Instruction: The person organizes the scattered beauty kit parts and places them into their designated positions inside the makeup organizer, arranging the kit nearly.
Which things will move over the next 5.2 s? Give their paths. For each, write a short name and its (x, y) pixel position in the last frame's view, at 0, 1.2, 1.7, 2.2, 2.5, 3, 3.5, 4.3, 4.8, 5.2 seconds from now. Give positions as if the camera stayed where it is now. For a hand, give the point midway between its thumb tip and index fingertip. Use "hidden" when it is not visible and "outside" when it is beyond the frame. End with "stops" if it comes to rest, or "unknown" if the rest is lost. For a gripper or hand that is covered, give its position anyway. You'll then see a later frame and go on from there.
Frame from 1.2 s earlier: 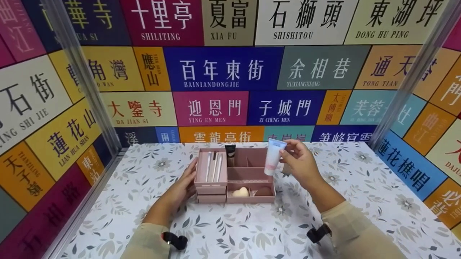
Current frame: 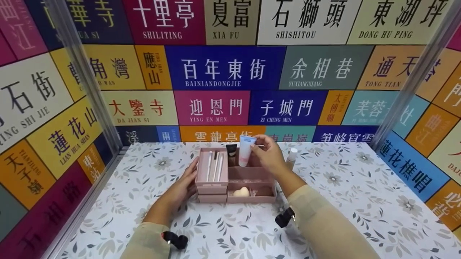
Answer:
light blue and pink cosmetic tube: (246, 150) (243, 159) stops
beige foundation bottle with white cap: (291, 160) (291, 160) (291, 160) (291, 160) (291, 160) (291, 160) (291, 160) (290, 162) (289, 155) (281, 148)
right hand: (256, 139) (252, 150) (261, 150) (279, 154) (292, 155) (303, 155) (301, 153) (296, 152) (295, 145) (287, 137)

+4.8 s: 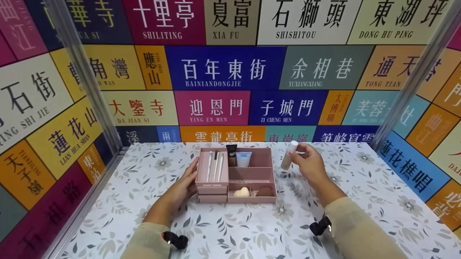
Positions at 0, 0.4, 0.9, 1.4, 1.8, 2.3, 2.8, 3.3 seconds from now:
beige foundation bottle with white cap: (290, 155) (281, 148) (269, 148) (265, 151) (262, 156) (261, 159) stops
right hand: (295, 145) (287, 137) (275, 138) (270, 140) (267, 144) (265, 151) (267, 150) (275, 151)

